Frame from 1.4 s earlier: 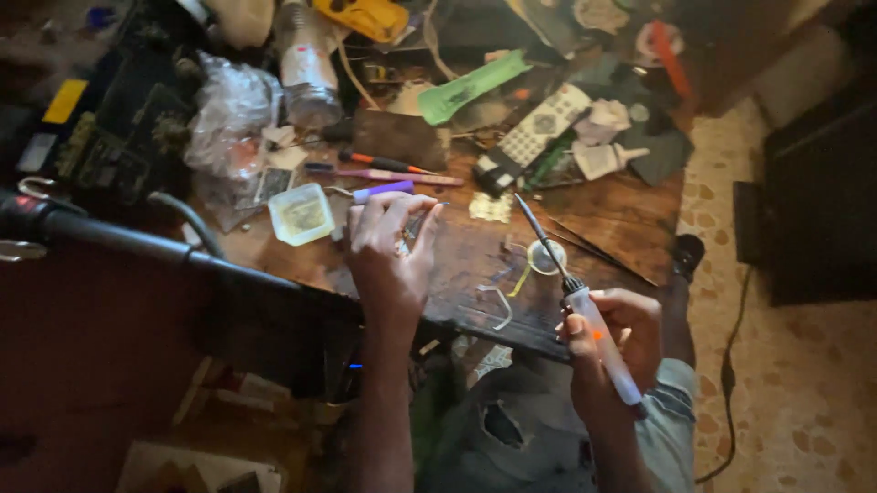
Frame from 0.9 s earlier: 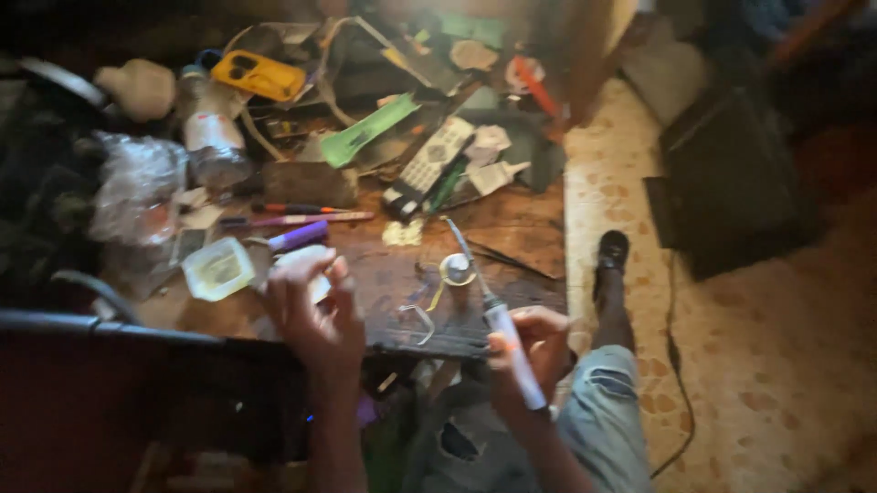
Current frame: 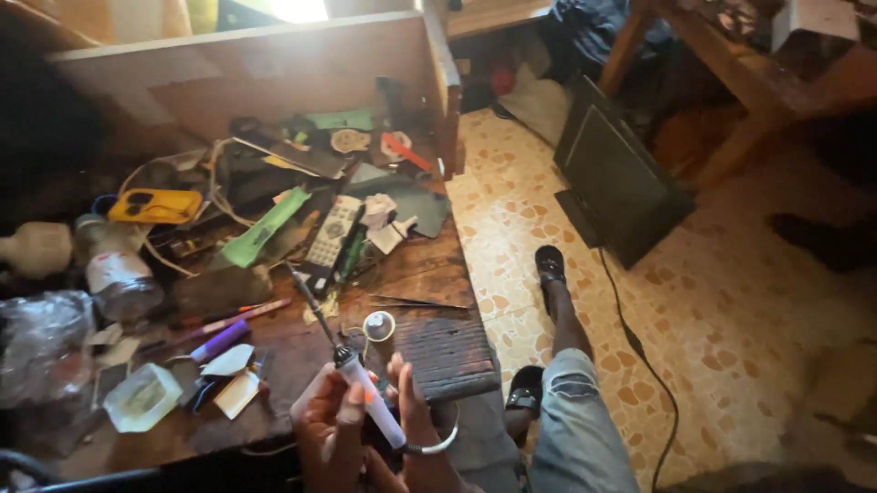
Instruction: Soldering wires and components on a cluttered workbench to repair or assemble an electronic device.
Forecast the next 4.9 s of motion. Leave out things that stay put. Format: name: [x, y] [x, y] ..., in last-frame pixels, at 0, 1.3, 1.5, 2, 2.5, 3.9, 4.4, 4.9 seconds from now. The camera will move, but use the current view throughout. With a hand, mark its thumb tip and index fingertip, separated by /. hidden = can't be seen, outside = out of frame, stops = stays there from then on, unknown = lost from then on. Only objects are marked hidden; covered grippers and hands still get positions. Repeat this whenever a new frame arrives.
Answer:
soldering iron with translucent handle: [354, 373] [390, 429] [396, 445] [390, 472] [390, 470] [383, 472] stops
dark metal tweezers: [418, 303] [526, 284] [442, 327] [410, 364] [408, 367] [421, 338] stops
left hand: [359, 387]/[370, 386] [390, 446]/[394, 443] [406, 468]/[396, 478] [398, 488]/outside [397, 488]/outside [377, 484]/outside [381, 487]/[398, 481] [387, 490]/[386, 469]
right hand: [408, 369]/[394, 355] [520, 298]/[527, 301] [445, 344]/[447, 345] [405, 376]/[396, 371] [409, 382]/[402, 379] [428, 343]/[431, 351] [420, 349]/[425, 356] [422, 353]/[428, 363]

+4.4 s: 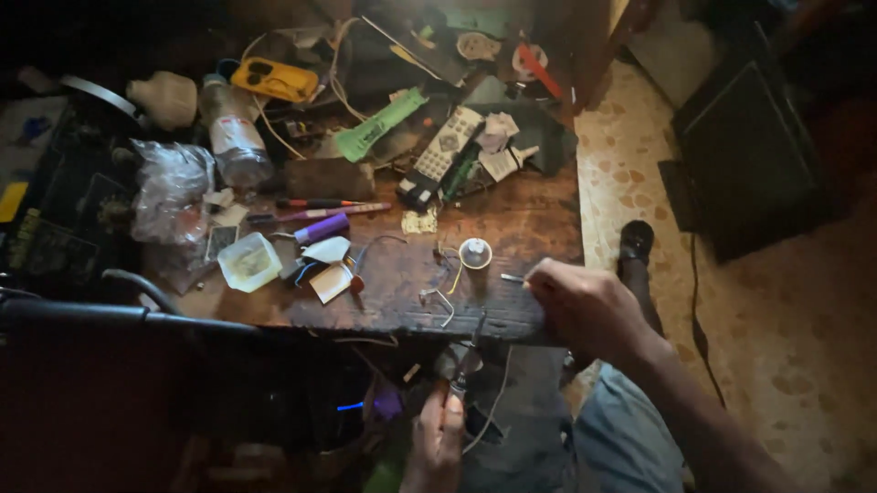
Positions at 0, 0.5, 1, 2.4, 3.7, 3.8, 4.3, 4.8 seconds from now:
soldering iron with translucent handle: [456, 389] [453, 394] [454, 391] [451, 392] [447, 383] [444, 384] [466, 368] [580, 380]
dark metal tweezers: [526, 281] [530, 283] [525, 301] [507, 289] [491, 281] [500, 268] [506, 238] [522, 251]
left hand: [453, 402]/[465, 402] [457, 406]/[454, 387] [458, 407]/[455, 419] [435, 410]/[444, 400] [449, 408]/[440, 397] [442, 398]/[438, 411] [460, 399]/[477, 379] [597, 383]/[594, 343]
right hand: [536, 285]/[539, 293] [541, 290]/[541, 301] [525, 292]/[533, 317] [517, 298]/[527, 308] [523, 281]/[526, 286] [528, 269]/[530, 272] [538, 248]/[539, 231] outside

